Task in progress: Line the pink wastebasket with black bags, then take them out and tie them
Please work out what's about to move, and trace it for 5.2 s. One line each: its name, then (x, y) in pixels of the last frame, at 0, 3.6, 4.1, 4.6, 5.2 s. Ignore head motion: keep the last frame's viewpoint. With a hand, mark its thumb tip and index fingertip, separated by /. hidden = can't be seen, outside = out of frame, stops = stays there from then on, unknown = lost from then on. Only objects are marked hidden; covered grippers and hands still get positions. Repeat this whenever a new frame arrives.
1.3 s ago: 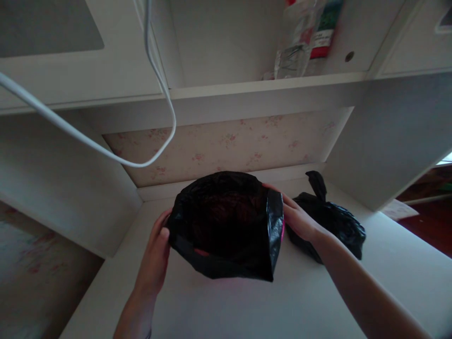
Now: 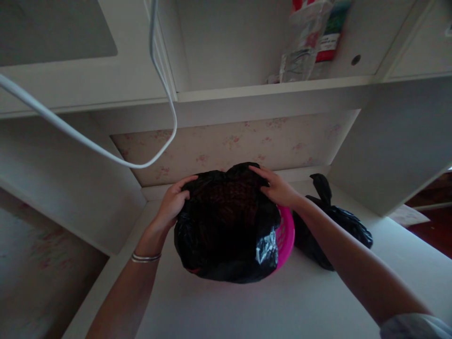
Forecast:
empty black trash bag: (226, 224) (151, 272) (143, 258) (138, 256) (139, 259)
left hand: (190, 197)/(198, 177) (135, 189)/(129, 188) (188, 242)/(190, 234) (179, 259)/(188, 252) (178, 260)/(186, 252)

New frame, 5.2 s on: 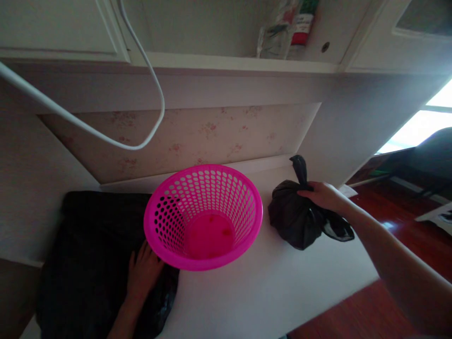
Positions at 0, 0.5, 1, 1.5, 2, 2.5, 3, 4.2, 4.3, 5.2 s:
empty black trash bag: (102, 268) (108, 274) (109, 277) (103, 281) stops
black bag filled with trash: (298, 215) (266, 205) (191, 183) (194, 205) (206, 226) (208, 226) (210, 221) (209, 217) (209, 217) (228, 217)
left hand: (154, 260)/(163, 250) (162, 254)/(164, 243) (163, 253)/(165, 241) (134, 238)/(139, 234) (185, 226)/(189, 224) (204, 218)/(205, 213) (193, 222)/(191, 219) (112, 204)/(108, 197) unknown

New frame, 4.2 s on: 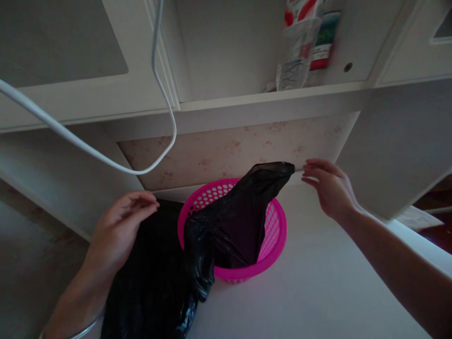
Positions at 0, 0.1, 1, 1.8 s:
black bag filled with trash: (233, 229) (233, 229) (251, 231) (241, 253)
right hand: (303, 170)/(306, 165) (310, 170)/(319, 163) (304, 259)/(294, 265) (292, 252)/(284, 257)

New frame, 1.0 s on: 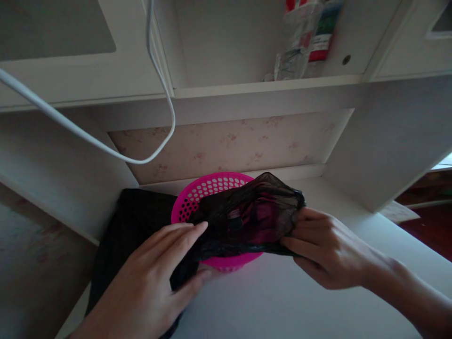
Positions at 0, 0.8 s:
black bag filled with trash: (244, 221) (234, 243)
left hand: (201, 269)/(208, 231) (200, 284)/(190, 284)
right hand: (293, 247)/(283, 253) (282, 242)/(275, 246)

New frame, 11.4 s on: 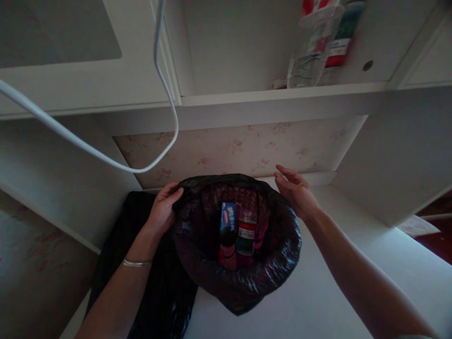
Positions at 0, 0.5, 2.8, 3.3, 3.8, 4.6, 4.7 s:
black bag filled with trash: (237, 242) (238, 241) (236, 226) (237, 227) (236, 226) (232, 239) (232, 240)
left hand: (186, 187)/(181, 183) (175, 227)/(173, 225) (183, 245)/(176, 222) (175, 206)/(168, 198) (158, 196)/(170, 191) unknown
right hand: (273, 178)/(276, 170) (271, 193)/(270, 190) (299, 207)/(293, 187) (293, 183)/(292, 176) (305, 185)/(289, 175) (238, 231)/(231, 218) (232, 219)/(232, 211)

